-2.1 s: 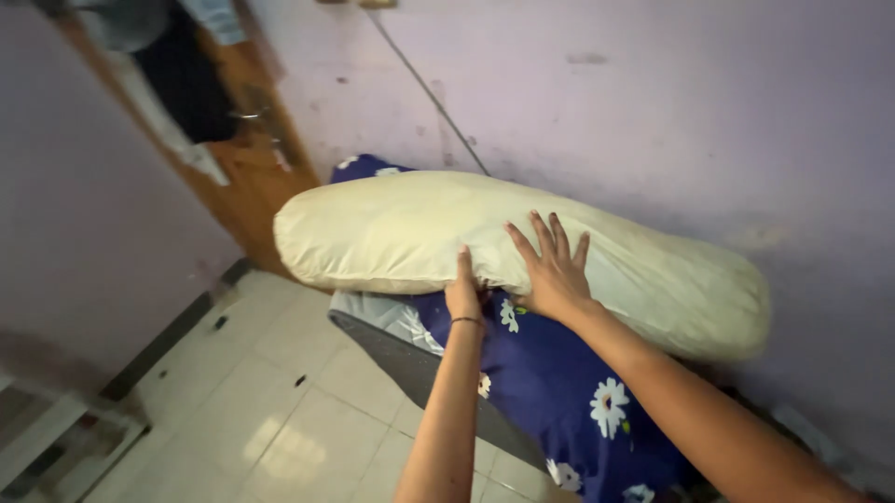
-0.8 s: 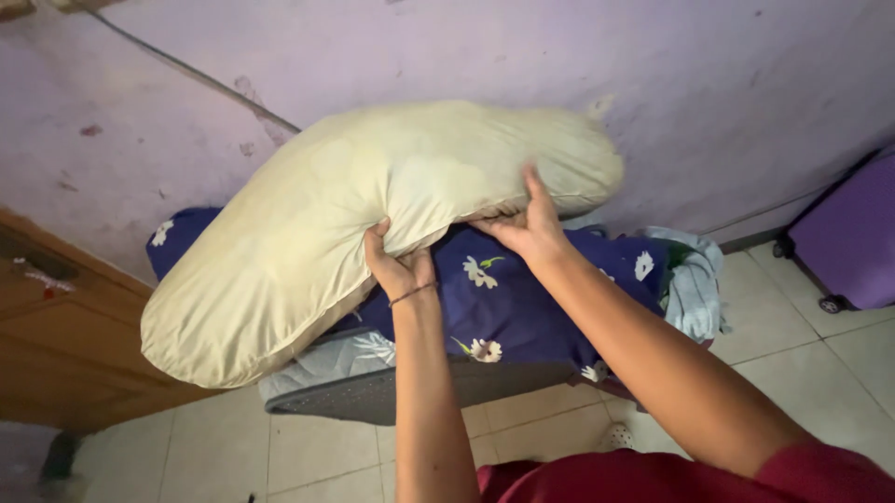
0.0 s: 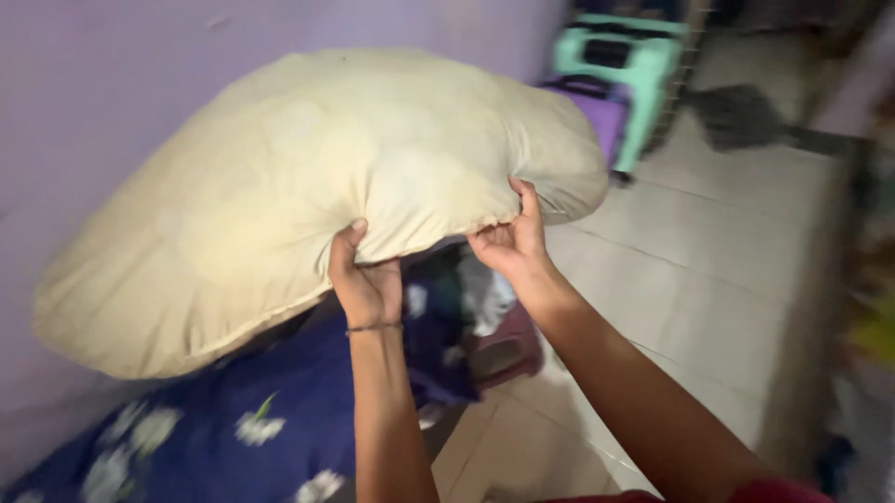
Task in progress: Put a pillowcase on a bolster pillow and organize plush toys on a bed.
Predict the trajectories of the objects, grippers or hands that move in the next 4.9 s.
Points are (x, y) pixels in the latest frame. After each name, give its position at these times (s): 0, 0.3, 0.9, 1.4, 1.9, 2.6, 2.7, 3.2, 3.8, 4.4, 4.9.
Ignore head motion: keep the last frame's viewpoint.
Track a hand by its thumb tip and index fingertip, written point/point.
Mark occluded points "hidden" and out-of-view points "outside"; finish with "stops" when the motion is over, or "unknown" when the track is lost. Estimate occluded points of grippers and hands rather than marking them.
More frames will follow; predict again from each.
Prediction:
cream bolster pillow: (357, 168) (567, 175) outside outside outside stops
navy floral bolster pillow: (210, 433) (210, 433) (210, 433) (210, 433) (210, 433) (210, 433) (210, 433) (210, 433) (210, 433) (261, 439) (165, 377)
left hand: (358, 228)/(363, 207) (544, 222)/(551, 208) outside outside outside (742, 168)/(732, 157) (698, 168)/(686, 157) (475, 242)/(458, 232) (322, 375)/(312, 374) (305, 465)/(290, 486) (256, 469)/(281, 474)
right hand: (516, 175)/(485, 175) (711, 226)/(675, 215) outside outside outside outside outside (684, 189)/(661, 185) (461, 264)/(449, 265) (369, 394)/(390, 451) (356, 328)/(368, 336)

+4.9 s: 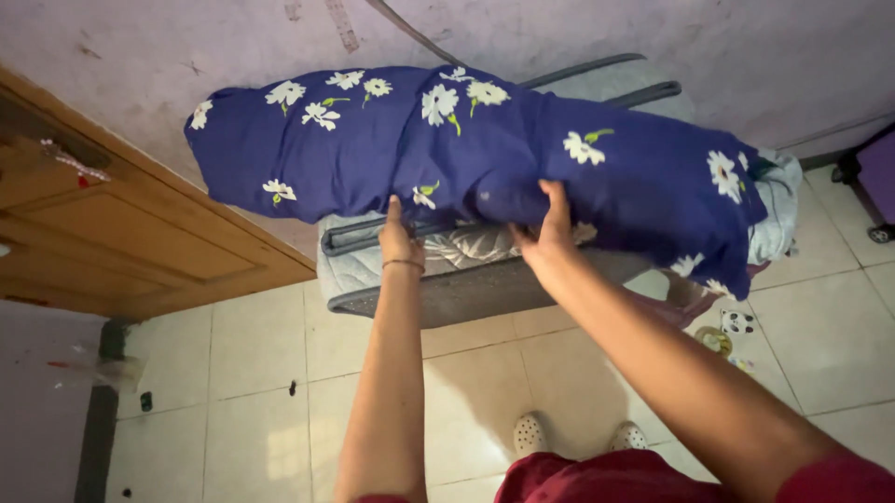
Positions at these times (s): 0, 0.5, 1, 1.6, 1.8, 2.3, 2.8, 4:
navy floral bolster pillow: (475, 151) (742, 389) outside outside outside outside outside outside
left hand: (392, 185)/(400, 200) (394, 194)/(439, 181) (632, 218)/(666, 160) outside outside outside outside outside
right hand: (547, 171)/(543, 179) (704, 204)/(668, 199) outside outside outside outside outside outside

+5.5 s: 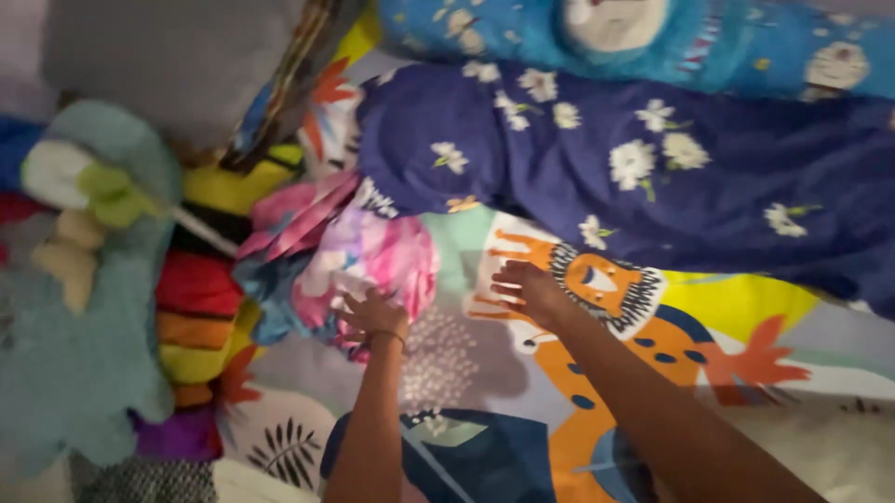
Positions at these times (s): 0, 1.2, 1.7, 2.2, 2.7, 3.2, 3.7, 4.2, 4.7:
cream bolster pillow: (839, 454) (839, 454) (839, 454) (839, 454) (839, 454) (839, 454) (839, 454) (839, 454) (881, 420)
pink and blue floral pillowcase: (343, 265) hidden hidden hidden hidden outside hidden hidden outside
left hand: (400, 300)/(375, 285) outside unknown
right hand: (517, 269)/(505, 265) outside unknown

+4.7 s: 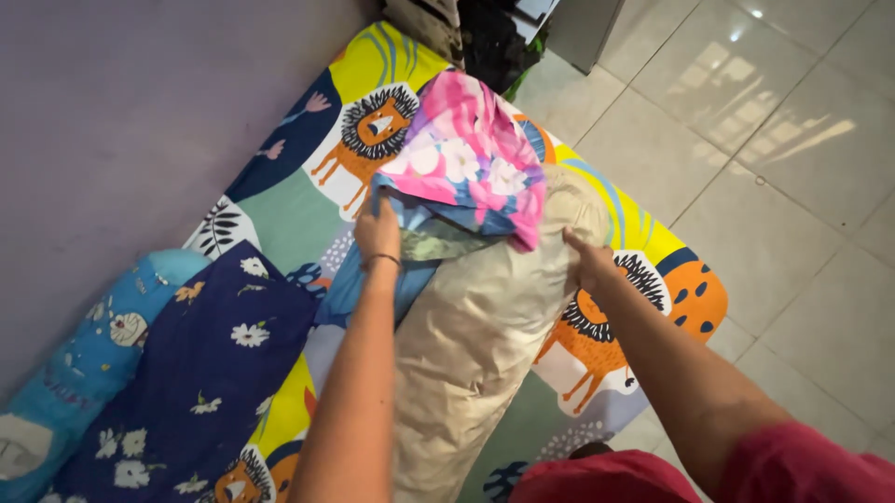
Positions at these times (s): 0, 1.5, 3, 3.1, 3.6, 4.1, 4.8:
cream bolster pillow: (468, 349) (506, 434) (405, 492) (408, 501) outside outside outside
pink and blue floral pillowcase: (454, 175) (374, 371) (341, 250) (335, 263) (293, 323) (280, 350) (324, 371)
left hand: (384, 188)/(384, 198) (353, 169)/(333, 154) (337, 421)/(256, 372) (329, 424)/(274, 380) (285, 500)/(258, 462) (251, 495)/(216, 490) (261, 491)/(247, 473)
right hand: (564, 228)/(594, 240) (590, 229)/(535, 183) (441, 253)/(399, 251) (429, 272)/(391, 263) (419, 302)/(391, 295) (438, 346)/(416, 363) (424, 378)/(417, 361)

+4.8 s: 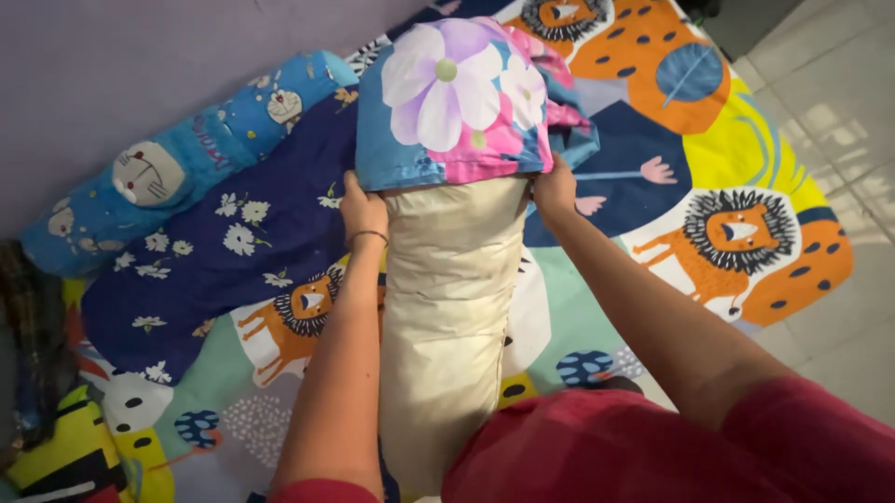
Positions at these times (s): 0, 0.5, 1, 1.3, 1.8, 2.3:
cream bolster pillow: (447, 286) (448, 266) (447, 255) (452, 259) (472, 232) (460, 231)
pink and blue floral pillowcase: (461, 109) (471, 115) (467, 129) (471, 127) (476, 102) (470, 95)
left hand: (365, 188)/(357, 169) (390, 182)/(384, 166) (395, 186)/(393, 179) (403, 192)/(402, 195) (413, 159)/(409, 146) (413, 163)/(405, 160)
right hand: (541, 161)/(539, 147) (532, 166)/(528, 161) (506, 180)/(511, 180) (514, 185)/(522, 185) (543, 148)/(544, 148) (499, 167)/(520, 160)

